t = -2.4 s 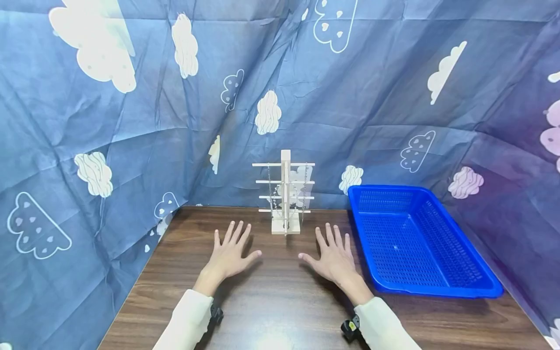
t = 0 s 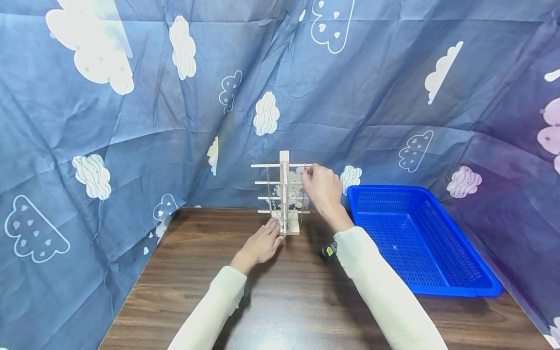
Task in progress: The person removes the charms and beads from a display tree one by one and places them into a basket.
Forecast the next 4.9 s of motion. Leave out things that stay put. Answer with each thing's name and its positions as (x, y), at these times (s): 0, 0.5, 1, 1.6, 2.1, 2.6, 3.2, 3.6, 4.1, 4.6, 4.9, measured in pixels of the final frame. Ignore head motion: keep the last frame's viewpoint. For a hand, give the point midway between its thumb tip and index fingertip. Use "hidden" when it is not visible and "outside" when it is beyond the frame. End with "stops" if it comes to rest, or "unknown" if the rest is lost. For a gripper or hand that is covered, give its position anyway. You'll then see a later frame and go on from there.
silver chain necklace: (304, 195) (303, 195) (304, 195) (308, 195) (313, 195) (318, 192) (328, 187) (339, 182) (358, 177) (373, 177) (384, 180)
right hand: (315, 172) (313, 169) (318, 169) (319, 171) (327, 167) (332, 161) (342, 153) (354, 148) (377, 140) (396, 139) (407, 140)

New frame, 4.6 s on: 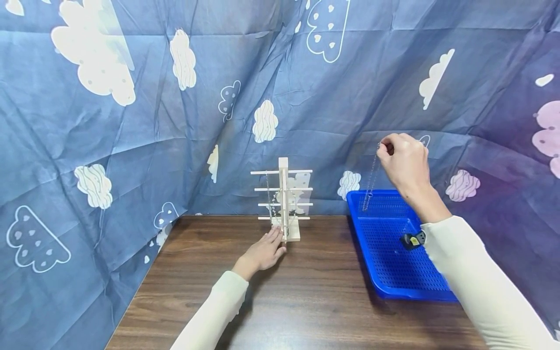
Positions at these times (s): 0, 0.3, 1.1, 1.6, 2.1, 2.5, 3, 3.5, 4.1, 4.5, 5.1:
silver chain necklace: (371, 182) (382, 184) (397, 196) (398, 208) (393, 217) (390, 226) (387, 230) (386, 235) stops
right hand: (392, 144) (403, 145) (420, 161) (419, 178) (413, 193) (407, 203) (403, 213) (402, 215) (399, 211) (387, 204) (365, 195)

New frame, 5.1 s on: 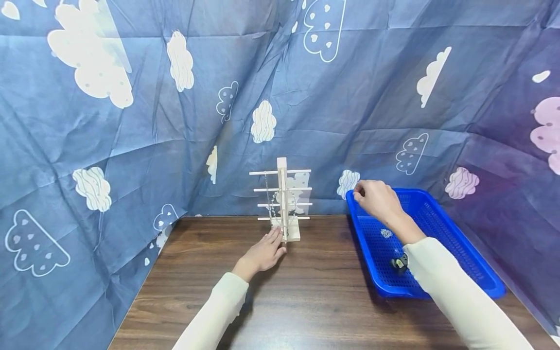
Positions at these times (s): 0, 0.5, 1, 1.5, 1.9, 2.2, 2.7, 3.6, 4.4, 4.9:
right hand: (364, 194) (336, 183) (308, 176) (294, 177) (294, 178) (295, 179) (296, 180) (294, 177) (289, 177) (289, 181)

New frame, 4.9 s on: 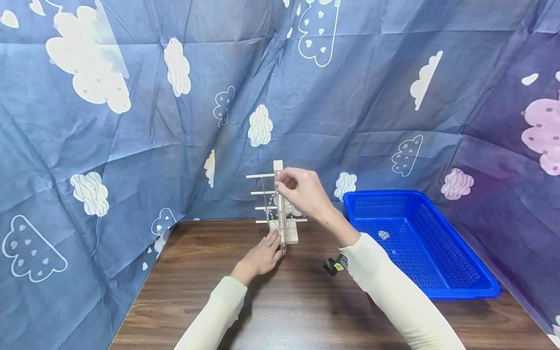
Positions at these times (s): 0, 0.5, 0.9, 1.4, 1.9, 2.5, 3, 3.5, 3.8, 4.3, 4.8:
thin necklace with small pendant: (282, 218) (282, 217) (284, 214) (298, 204) (318, 194) (335, 185) (357, 178) (374, 174) (380, 174) (376, 182) (376, 196)
right hand: (285, 184) (286, 182) (290, 178) (305, 168) (328, 154) (352, 143) (374, 136) (393, 133) (399, 135) (398, 145) (394, 162)

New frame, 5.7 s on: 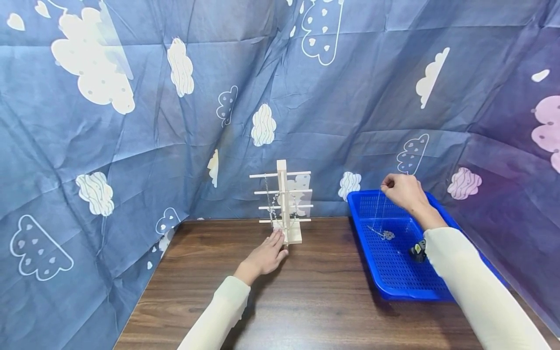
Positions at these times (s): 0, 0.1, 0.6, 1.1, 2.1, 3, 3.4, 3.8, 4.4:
thin necklace with small pendant: (378, 214) (377, 216) (374, 224) (374, 232) stops
right hand: (392, 186) (390, 189) (385, 207) (384, 215) (382, 215) (346, 200) (324, 198) (309, 195) (299, 198)

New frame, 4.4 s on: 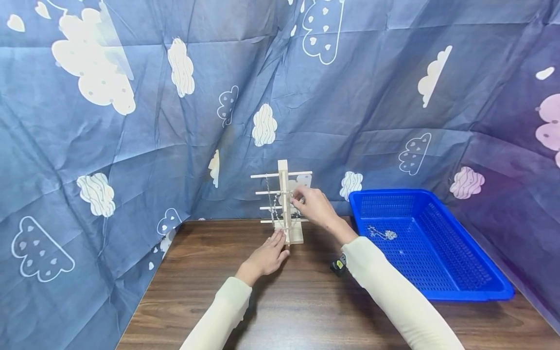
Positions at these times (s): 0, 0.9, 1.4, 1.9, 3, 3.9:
white beaded bracelet: (284, 212) (286, 212) (286, 211) (288, 213) (289, 225) (298, 219)

